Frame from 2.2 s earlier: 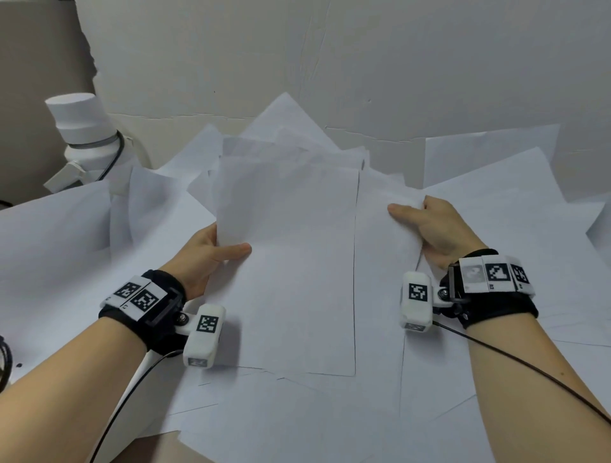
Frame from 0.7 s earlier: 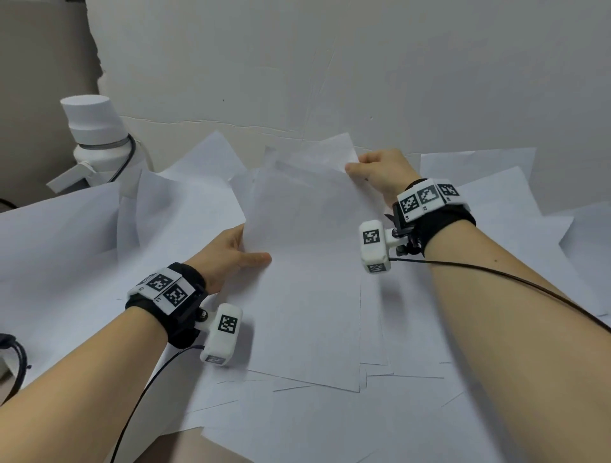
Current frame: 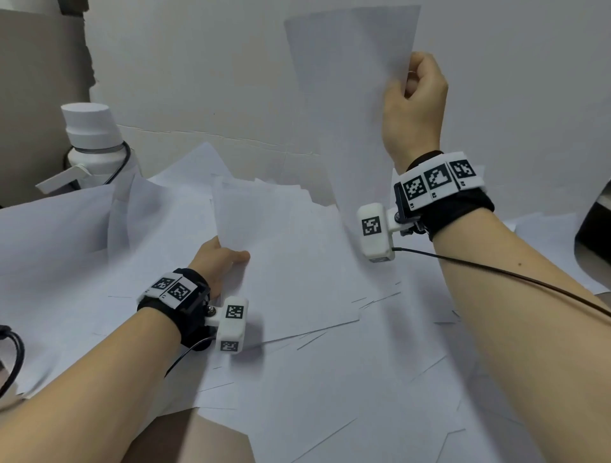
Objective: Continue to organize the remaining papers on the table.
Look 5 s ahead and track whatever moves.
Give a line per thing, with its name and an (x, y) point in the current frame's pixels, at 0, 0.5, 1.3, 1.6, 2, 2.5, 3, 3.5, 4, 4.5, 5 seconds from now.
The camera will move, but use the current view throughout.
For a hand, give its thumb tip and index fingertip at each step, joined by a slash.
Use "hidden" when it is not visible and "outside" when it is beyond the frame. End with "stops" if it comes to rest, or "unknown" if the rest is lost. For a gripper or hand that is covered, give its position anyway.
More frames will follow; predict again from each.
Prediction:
stack of white paper: (286, 263) (260, 266) (288, 253) (297, 263) (297, 243) (292, 257) (306, 282) (310, 276) (334, 255) (387, 176) (382, 208)
white paper sheet: (353, 115) (321, 229) hidden hidden hidden hidden hidden hidden hidden hidden hidden
few white paper sheets: hidden hidden hidden (358, 199) (349, 171) (359, 128) (345, 214) hidden hidden hidden hidden
left hand: (248, 259)/(245, 244) (240, 241)/(246, 241) (243, 258)/(250, 235) (245, 265)/(252, 247) (268, 251)/(269, 257) (263, 256)/(254, 266) (271, 233)/(286, 246) (269, 279)/(263, 273) (297, 257)/(301, 242) (344, 194)/(341, 182) (338, 195)/(346, 184)
right hand: (397, 85)/(389, 72) (370, 189)/(360, 185) (351, 220)/(363, 227) (366, 216)/(372, 222) (369, 165)/(382, 178) (459, 88)/(454, 101) (418, 228)/(417, 232) (386, 291)/(385, 290) (395, 228)/(398, 231) (452, 187)/(467, 196) (440, 198)/(458, 171)

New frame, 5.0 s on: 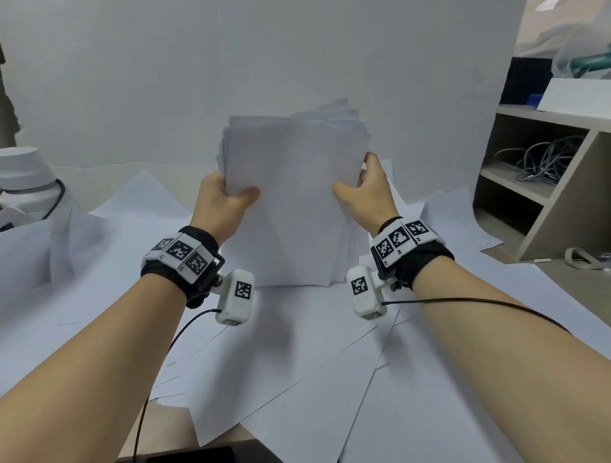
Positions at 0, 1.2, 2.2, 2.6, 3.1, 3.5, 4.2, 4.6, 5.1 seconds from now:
stack of white paper: (294, 199) (305, 196) (293, 235) (295, 246) (297, 246) (304, 243) (312, 263) (310, 262) (312, 273)
small bunch of white sheets: (375, 204) (375, 204) (375, 204) (362, 215) (363, 210) (364, 182) (338, 158) (358, 244) hidden
left hand: (256, 193)/(260, 183) (272, 180)/(273, 168) (278, 247)/(276, 243) (278, 256)/(275, 250) (279, 256)/(278, 249) (283, 254)/(277, 250) (285, 269)/(279, 273) (281, 263)/(295, 259) (266, 281)/(264, 281)
right hand: (336, 184)/(346, 161) (342, 235)/(348, 223) (412, 219)/(417, 223) (391, 215)/(419, 212) (390, 221)/(400, 222) (395, 165)/(401, 167) (405, 159)/(417, 152) (376, 262)/(389, 262) (391, 269)/(392, 268)

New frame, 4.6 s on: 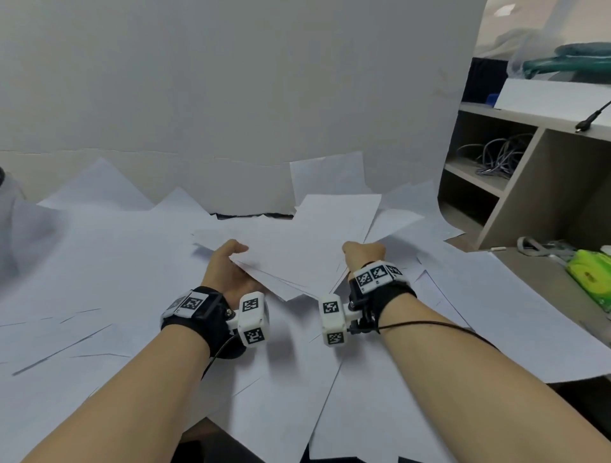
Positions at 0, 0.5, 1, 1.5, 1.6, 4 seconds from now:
stack of white paper: (282, 253) (284, 264) (280, 270) (278, 271) (272, 264) (273, 219)
left hand: (252, 253)/(265, 250) (237, 273)/(235, 273) (233, 271)/(236, 268) (222, 279)/(223, 266) (218, 277)/(220, 264) (249, 243)/(246, 223)
right hand: (347, 252)/(359, 252) (361, 259)/(363, 258) (354, 254)/(357, 258) (389, 243)/(386, 242) (384, 245)/(385, 240) (395, 252)/(401, 253)

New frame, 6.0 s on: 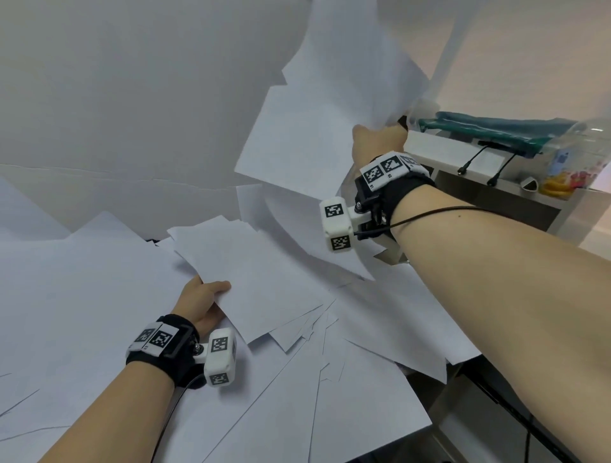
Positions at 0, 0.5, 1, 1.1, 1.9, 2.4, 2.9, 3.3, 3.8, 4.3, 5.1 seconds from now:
stack of white paper: (253, 277) (252, 286) (247, 306) (253, 309) (260, 300) (253, 299) (208, 293) (203, 298) (207, 306) (201, 309) (216, 295)
fanned bunch of white sheets: (329, 110) (321, 182) (315, 232) (312, 232) (289, 279) hidden hidden hidden hidden hidden hidden
left hand: (229, 290)/(230, 272) (218, 281)/(228, 269) (193, 238)/(238, 265) (200, 234)/(241, 270) (197, 282)/(213, 289) (204, 310)/(197, 305) (151, 297)/(152, 286) (155, 300)/(161, 288) (151, 299)/(159, 289) (161, 292)/(151, 292) (150, 293)/(128, 305)

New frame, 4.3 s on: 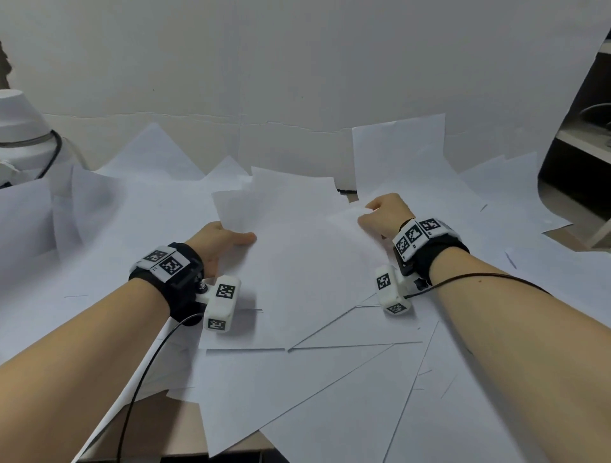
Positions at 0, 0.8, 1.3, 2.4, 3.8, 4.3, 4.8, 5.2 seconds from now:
stack of white paper: (296, 263) (312, 252) (310, 273) (305, 247) hidden (304, 248) (302, 255) (279, 245)
white paper sheet: hidden hidden hidden (391, 191) hidden (333, 232) hidden hidden
left hand: (259, 240)/(254, 239) (254, 239)/(240, 245) (265, 237)/(253, 241) (250, 236)/(248, 218) unknown
right hand: (363, 220)/(366, 221) (410, 161)/(407, 158) (375, 256)/(379, 248) (414, 222)/(418, 221) unknown

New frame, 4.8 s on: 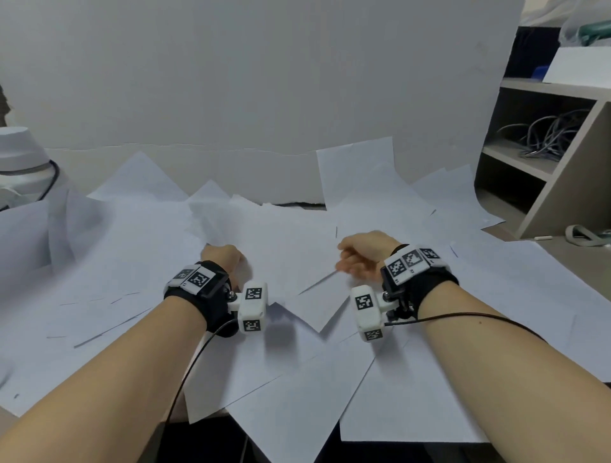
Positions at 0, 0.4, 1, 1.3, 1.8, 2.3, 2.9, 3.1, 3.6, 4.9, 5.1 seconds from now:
stack of white paper: (279, 258) (257, 248) (249, 263) (248, 260) (245, 264) (248, 266) (240, 253) (257, 258) (264, 286) (251, 154) (251, 152)
left hand: (240, 257)/(235, 251) (204, 252)/(204, 235) (199, 268)/(208, 259) (198, 263)/(204, 255) (193, 256)/(191, 242) (200, 253)/(194, 253) (193, 250)/(191, 235) (216, 241)/(217, 242) (226, 258)/(215, 256) (219, 155)/(196, 137) (229, 153)/(215, 136)
right hand: (340, 251)/(342, 258) (334, 225)/(338, 232) (311, 193)/(309, 197) (303, 221)/(302, 219) (308, 242)/(312, 241) (292, 255)/(304, 261) (276, 214)/(292, 224) (266, 207)/(281, 207) (293, 245)/(303, 247) (285, 159)/(298, 142) (278, 158)/(300, 134)

